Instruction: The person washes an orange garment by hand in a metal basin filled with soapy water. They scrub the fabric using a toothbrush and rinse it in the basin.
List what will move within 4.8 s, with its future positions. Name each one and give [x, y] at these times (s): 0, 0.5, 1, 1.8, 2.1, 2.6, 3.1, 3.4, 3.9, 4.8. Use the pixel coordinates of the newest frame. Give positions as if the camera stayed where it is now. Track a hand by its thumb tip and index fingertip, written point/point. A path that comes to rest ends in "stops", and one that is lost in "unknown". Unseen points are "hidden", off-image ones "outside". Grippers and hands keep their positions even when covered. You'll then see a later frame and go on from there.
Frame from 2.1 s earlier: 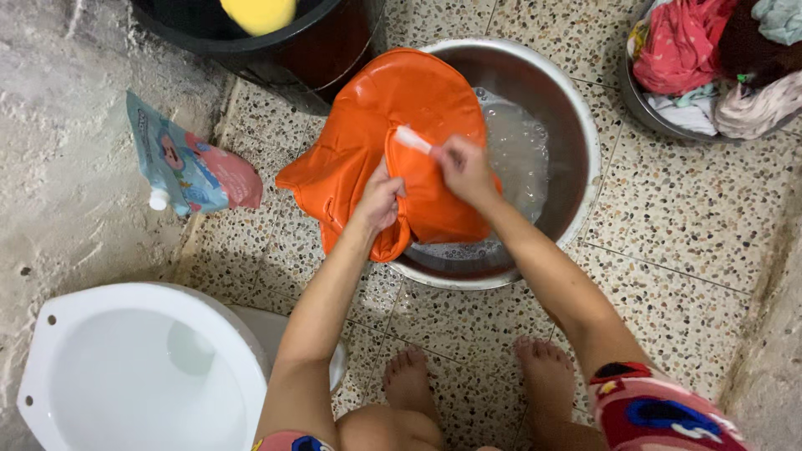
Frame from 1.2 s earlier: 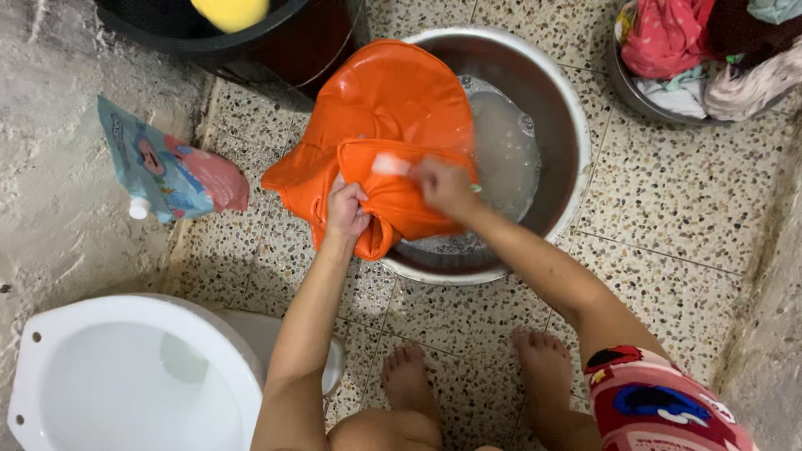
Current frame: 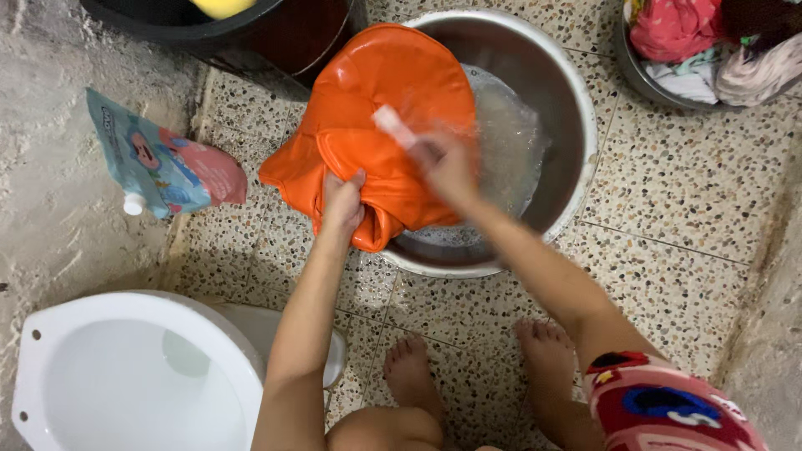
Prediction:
orange garment: [376, 135] [379, 136] [382, 136] [382, 136] [393, 128] [388, 133] [386, 132] [384, 139] [351, 181] [349, 169]
white and green toothbrush: [407, 138] [422, 186] [452, 145] [490, 135] [476, 134] [463, 146] [440, 165] [452, 164] [474, 131] [466, 41]
left hand: [364, 172]/[362, 156] [373, 165]/[395, 162] [378, 148]/[397, 142] [449, 192]/[460, 155] [437, 191]/[447, 150] [432, 185]/[430, 154] [437, 190]/[439, 183] [438, 194]/[451, 182] [398, 197]/[381, 153] [321, 197]/[298, 180]
right hand: [421, 151]/[421, 149] [427, 194]/[432, 201] [446, 158]/[449, 141] [483, 152]/[488, 121] [471, 153]/[481, 124] [472, 181]/[468, 143] [451, 197]/[447, 173] [458, 210]/[445, 179] [450, 180]/[450, 158] [431, 79]/[462, 84]

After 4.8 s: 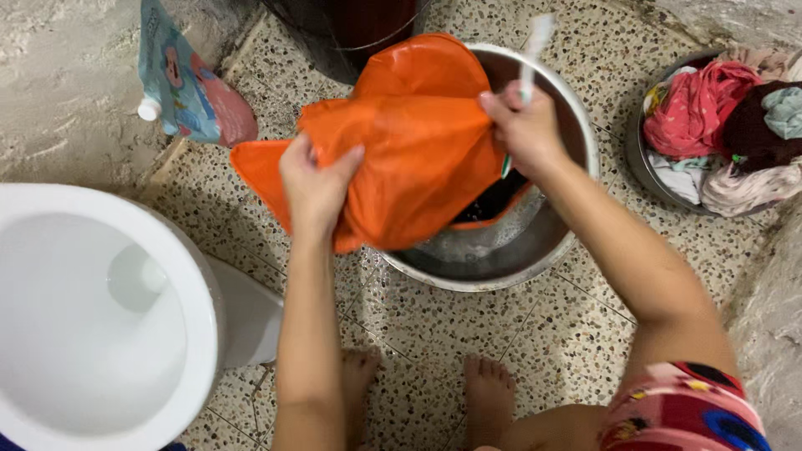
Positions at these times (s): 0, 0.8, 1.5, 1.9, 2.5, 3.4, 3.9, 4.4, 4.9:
orange garment: [391, 148] [397, 135] [399, 143] [394, 139] [389, 146] [399, 141] [400, 135] [407, 140] [403, 145]
white and green toothbrush: [526, 81] [527, 131] [528, 143] [508, 117] [427, 145] [409, 202] [382, 152] [490, 42] [476, 135]
left hand: [363, 159]/[347, 137] [399, 188]/[372, 172] [432, 203]/[425, 195] [401, 185]/[396, 145] [336, 150]/[373, 130] [314, 143]/[393, 131] [313, 126]/[408, 138] [412, 184]/[399, 130] [394, 163]/[381, 128]
right hand: [485, 102]/[510, 115] [519, 134]/[514, 138] [521, 156]/[521, 149] [509, 138]/[509, 120] [424, 166]/[428, 170] [412, 196]/[423, 191] [388, 166]/[388, 130] [465, 51]/[473, 76] [475, 148]/[466, 145]

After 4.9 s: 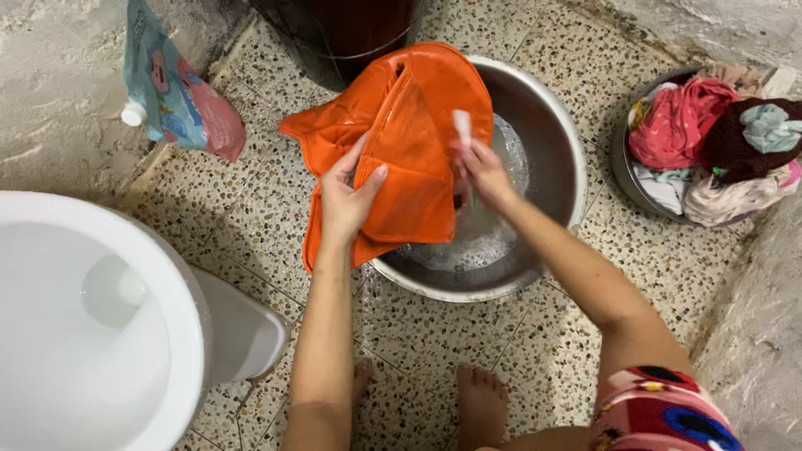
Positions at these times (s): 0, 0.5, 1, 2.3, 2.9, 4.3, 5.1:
orange garment: [395, 150] [392, 157] [381, 160] [384, 161] [383, 165] [390, 159] [405, 157]
white and green toothbrush: [466, 140] [423, 113] [426, 115] [458, 70] [440, 152] [437, 152] [516, 178]
left hand: [386, 169]/[373, 133] [381, 201]/[372, 120] [368, 216]/[381, 149] [377, 221]/[390, 156] [389, 209]/[408, 132] [392, 221]/[409, 135] [384, 195]/[397, 117]
right hand: [465, 153]/[457, 150] [408, 132]/[411, 127] [400, 130]/[408, 128] [459, 84]/[462, 87] [452, 148]/[449, 145] [422, 157]/[436, 158] [515, 153]/[516, 153]

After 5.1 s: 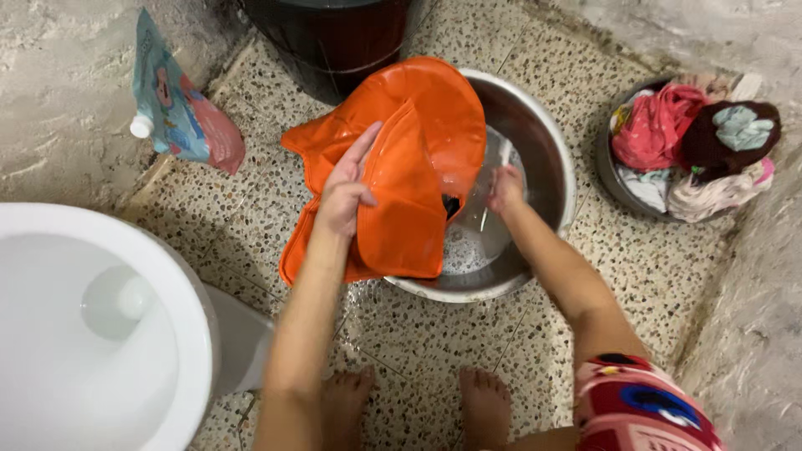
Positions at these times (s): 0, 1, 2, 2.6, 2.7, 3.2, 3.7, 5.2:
orange garment: [388, 163] [388, 165] [395, 162] [398, 166] [397, 166] [412, 160] stops
white and green toothbrush: [496, 183] [386, 192] [396, 173] [487, 150] [459, 155] [360, 190] [383, 171] [478, 182]
left hand: [370, 200]/[379, 125] [343, 149]/[369, 148] [321, 148]/[361, 139] [355, 149]/[362, 157] [352, 151]/[363, 154] [353, 137]/[347, 135] [342, 137]/[344, 145] [352, 139]/[349, 139]
right hand: [494, 159]/[495, 159] [395, 180]/[388, 182] [402, 166]/[395, 167] [481, 162]/[484, 156] [465, 162]/[467, 155] [383, 190]/[377, 191] [396, 180]/[393, 181] [483, 175]/[489, 164]

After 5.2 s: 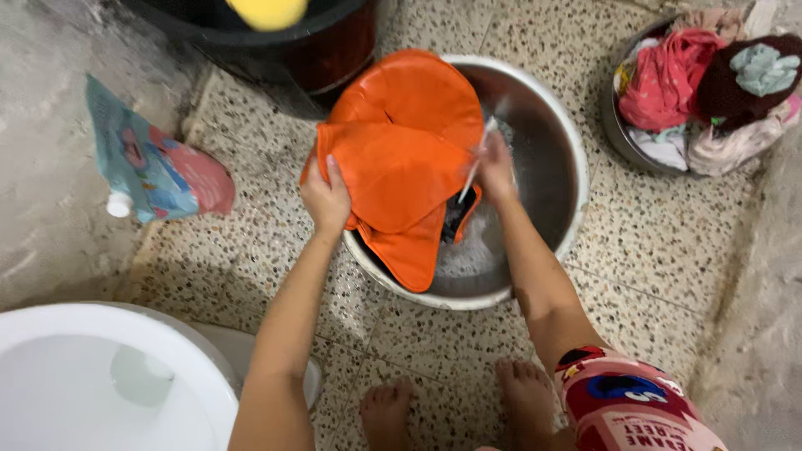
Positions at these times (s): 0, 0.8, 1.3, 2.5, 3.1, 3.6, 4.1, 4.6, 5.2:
white and green toothbrush: [477, 160] [401, 164] [426, 148] [375, 162] [369, 172] [408, 153] [382, 181] [477, 140] [383, 174]
left hand: [331, 157]/[328, 155] [331, 155]/[328, 158] [328, 156]/[327, 168] [323, 158]/[329, 165] [318, 160]/[328, 170] [318, 158]/[328, 170] [317, 160]/[324, 168] [319, 162]/[326, 172] [320, 158]/[326, 165]
right hand: [481, 152]/[486, 137] [424, 151]/[427, 138] [434, 158]/[436, 160] [384, 168]/[381, 172] [385, 177]/[384, 180] [400, 174]/[399, 177] [400, 183]/[398, 185] [477, 149]/[477, 151] [404, 179]/[403, 180]

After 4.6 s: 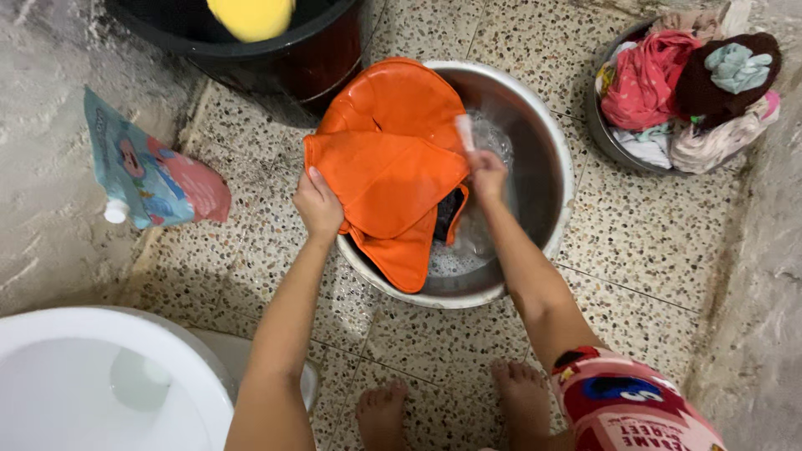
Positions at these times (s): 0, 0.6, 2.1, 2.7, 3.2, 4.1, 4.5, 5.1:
white and green toothbrush: [470, 147] [378, 180] [374, 159] [505, 146] [402, 147] [511, 150] [482, 146] [347, 157]
left hand: [314, 167]/[321, 177] [315, 163]/[321, 170] [311, 163]/[319, 170] [318, 164]/[324, 171] [314, 169]/[315, 165] [343, 171]/[325, 167] [344, 191]/[324, 189] [339, 206]/[321, 203]
right hand: [470, 155]/[470, 158] [398, 185]/[397, 186] [378, 166]/[382, 173] [507, 145]/[510, 150] [397, 157]/[400, 162] [506, 155]/[512, 151] [481, 156]/[484, 146] [355, 158]/[356, 151]

